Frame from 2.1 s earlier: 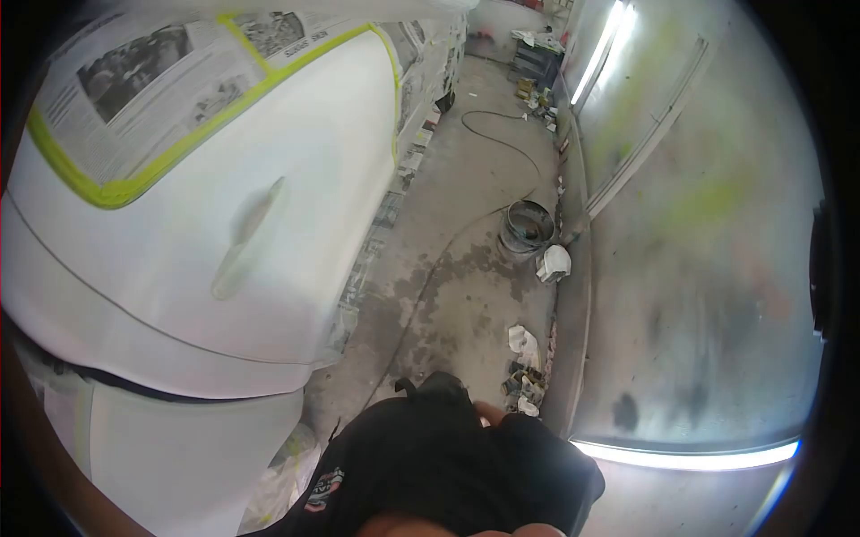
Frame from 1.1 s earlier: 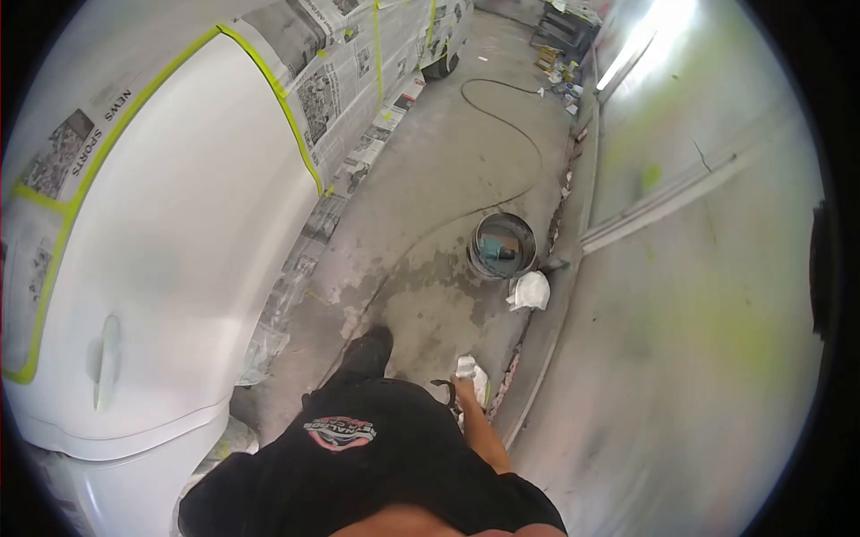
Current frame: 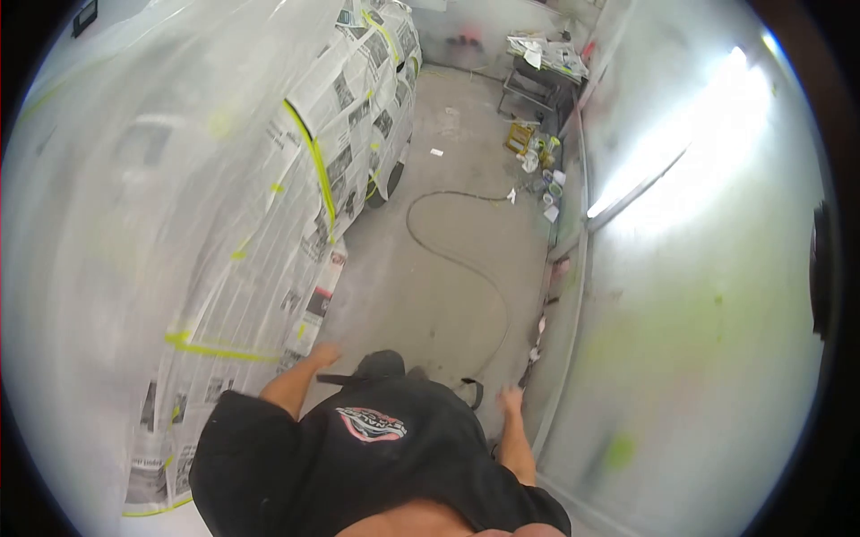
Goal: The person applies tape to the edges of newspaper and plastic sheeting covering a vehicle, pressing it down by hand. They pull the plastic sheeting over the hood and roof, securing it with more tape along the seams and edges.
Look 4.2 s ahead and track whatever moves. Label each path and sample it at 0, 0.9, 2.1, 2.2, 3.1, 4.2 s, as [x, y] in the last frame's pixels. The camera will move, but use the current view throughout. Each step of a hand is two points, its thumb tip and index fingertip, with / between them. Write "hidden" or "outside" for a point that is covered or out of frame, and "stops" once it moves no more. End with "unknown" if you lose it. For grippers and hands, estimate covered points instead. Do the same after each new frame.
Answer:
roll of neon yellow masking tape: hidden hidden hidden hidden [565, 63] [482, 68]
left hand: [342, 360]/[339, 353] [443, 125]/[439, 130] [451, 95]/[446, 95] [461, 99]/[456, 104] [484, 79]/[482, 87] [505, 96]/[501, 104]
right hand: [504, 382]/[505, 388] [523, 213]/[525, 222] [527, 79]/[529, 83] [528, 77]/[530, 80] [561, 72]/[566, 74] [484, 70]/[479, 72]

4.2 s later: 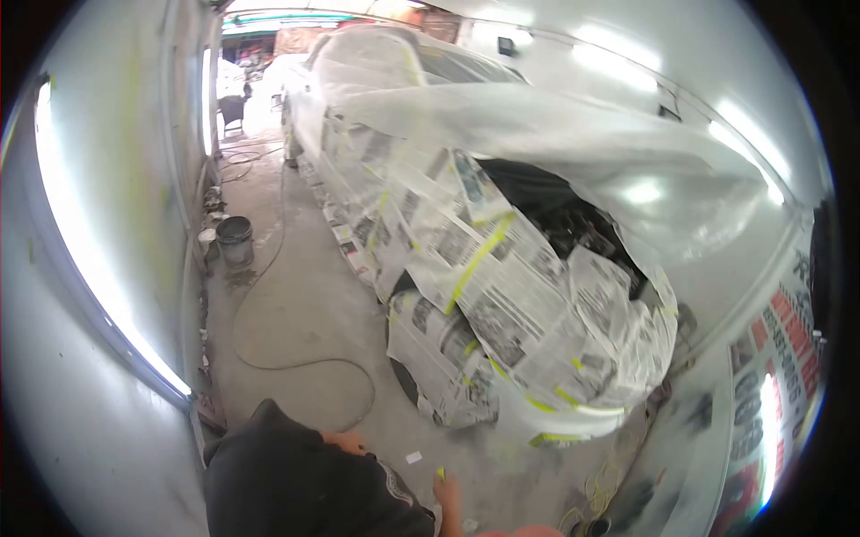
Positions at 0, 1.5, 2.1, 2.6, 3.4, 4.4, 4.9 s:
roll of neon yellow masking tape: [441, 474] [265, 138] [270, 123] [271, 112] [266, 106] [288, 102] [290, 96]
left hand: [365, 457]/[363, 453] [261, 154]/[261, 144] [267, 134]/[266, 131] [266, 118]/[266, 116] [262, 111]/[262, 110] [285, 105]/[285, 105] [290, 99]/[291, 100]
right hand: [436, 475]/[441, 475] [272, 157]/[265, 153] [269, 135]/[269, 132] [270, 121]/[268, 119] [262, 113]/[263, 114] [284, 106]/[285, 107] [288, 98]/[291, 98]

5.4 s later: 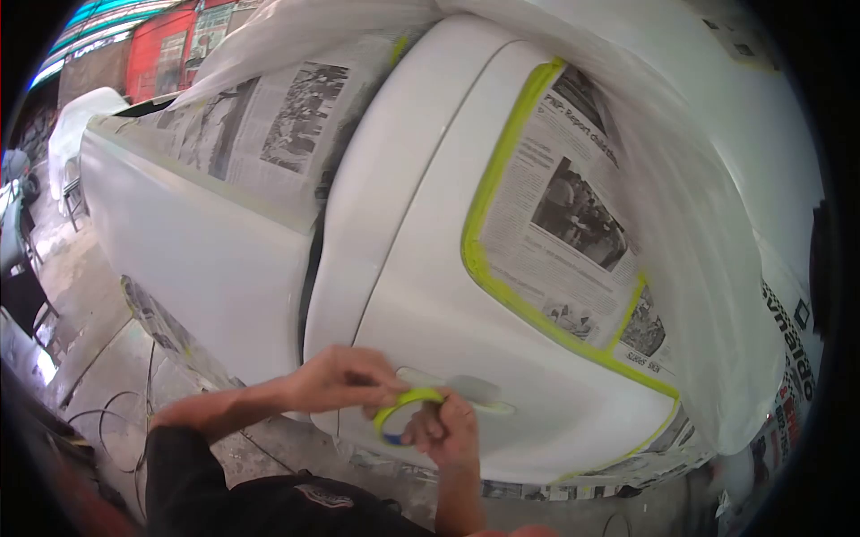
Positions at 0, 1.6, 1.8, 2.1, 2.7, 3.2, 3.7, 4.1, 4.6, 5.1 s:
roll of neon yellow masking tape: [408, 415] hidden hidden hidden hidden hidden hidden [634, 273] [587, 211] [375, 75]
strip of neon yellow tape: hidden hidden hidden [569, 81] [570, 91] [573, 95] [563, 73] [554, 54] stops

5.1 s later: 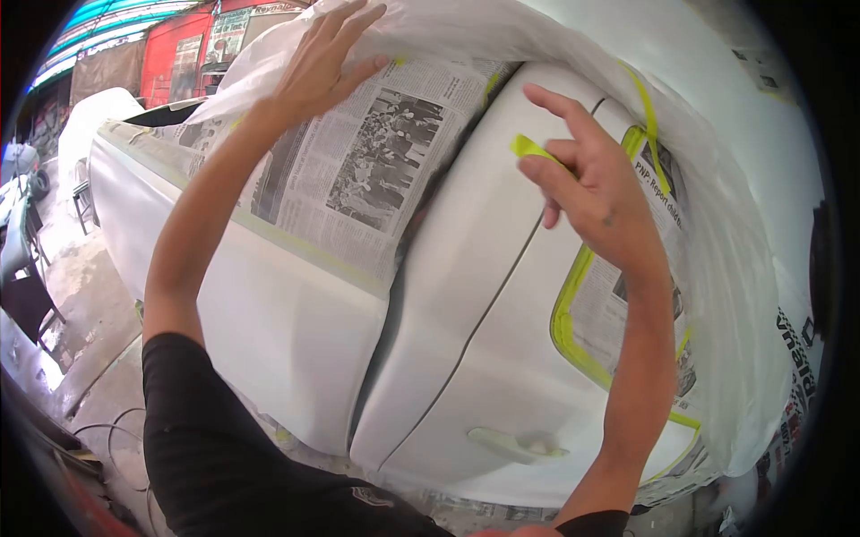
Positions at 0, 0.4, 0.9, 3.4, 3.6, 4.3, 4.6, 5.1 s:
roll of neon yellow masking tape: [533, 153] [421, 139] [491, 114] hidden hidden [775, 273] outside outside
left hand: [381, 53]/[385, 16] [398, 159]/[400, 122] [320, 106]/[323, 110] unknown
right hand: [532, 165]/[525, 105] [414, 164]/[403, 79] [507, 129]/[524, 131] unknown

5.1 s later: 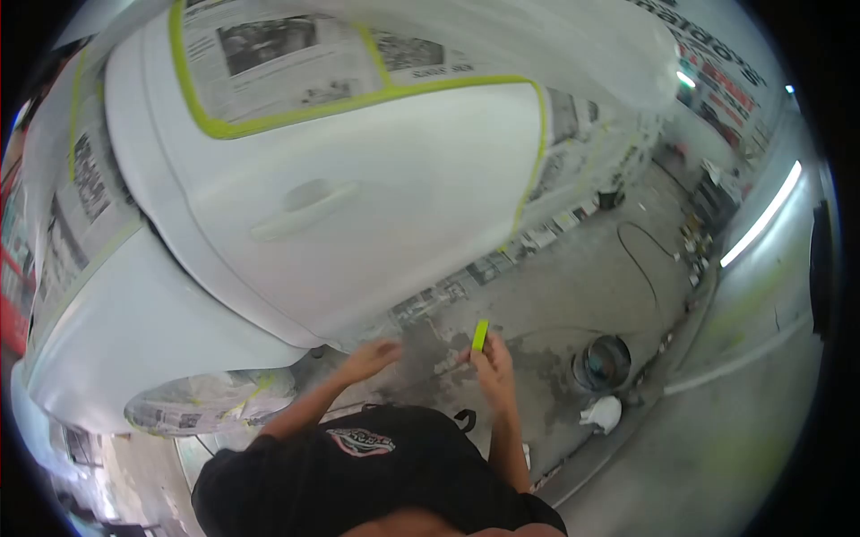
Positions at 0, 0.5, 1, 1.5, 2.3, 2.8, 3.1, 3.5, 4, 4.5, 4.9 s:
roll of neon yellow masking tape: [480, 338] [544, 296] [571, 254] [593, 221] [651, 53] [604, 22] [615, 3] [616, 23] outside outside [576, 25]
translucent plastic sheeting: [551, 40] [551, 40] [551, 40] [551, 40] [576, 26] [541, 0] outside outside outside outside outside
left hand: [398, 356]/[396, 345] [528, 319]/[534, 286] [561, 261]/[562, 246] [583, 218]/[584, 213] [585, 42]/[582, 35] [602, 31]/[597, 24] [596, 32]/[607, 13] outside outside outside [538, 16]/[541, 8]
right hand: [472, 354]/[470, 340] [529, 324]/[537, 297] [561, 271]/[563, 251] [584, 237]/[582, 222] [630, 63]/[638, 35] [594, 34]/[593, 23] [606, 7]/outside [610, 34]/[603, 22] outside outside [566, 21]/[567, 21]

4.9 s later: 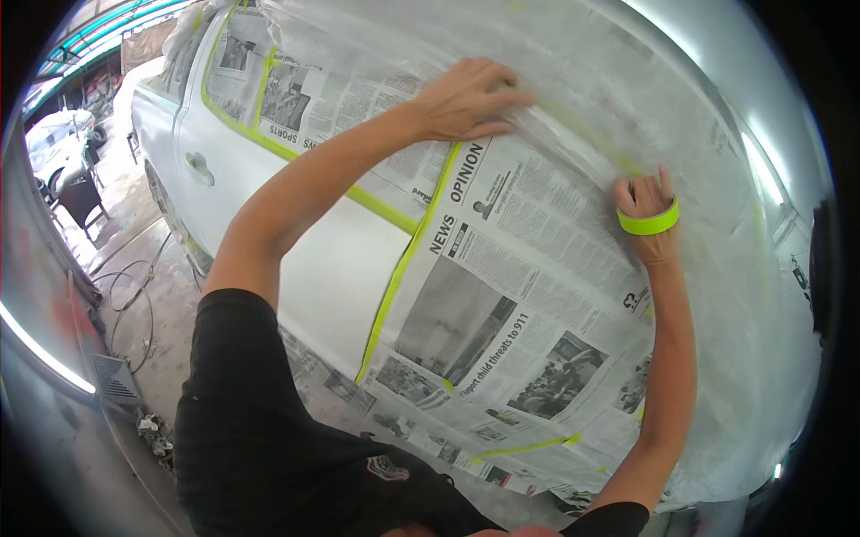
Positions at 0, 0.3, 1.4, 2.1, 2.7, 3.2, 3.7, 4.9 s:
roll of neon yellow masking tape: [648, 217] [661, 239] [639, 129] [634, 118] [592, 80] [602, 83] [604, 84] [598, 295]
translucent plastic sheeting: [632, 121] [629, 124] [571, 93] [663, 160] [620, 127] [659, 159] [661, 167] [674, 233]
left hand: [505, 122]/[519, 104] [542, 168]/[553, 161] [578, 205]/[585, 190] [616, 148]/[634, 126] [589, 71]/[574, 54] [586, 96]/[593, 82] [580, 104]/[586, 90] [588, 103]/[588, 90]
right hand: [632, 194]/[626, 191] [629, 214]/[637, 199] [602, 109]/[605, 108] [580, 118]/[600, 118] [580, 105]/[586, 95] [576, 107]/[591, 107] [580, 108]/[594, 106] [565, 293]/[589, 256]

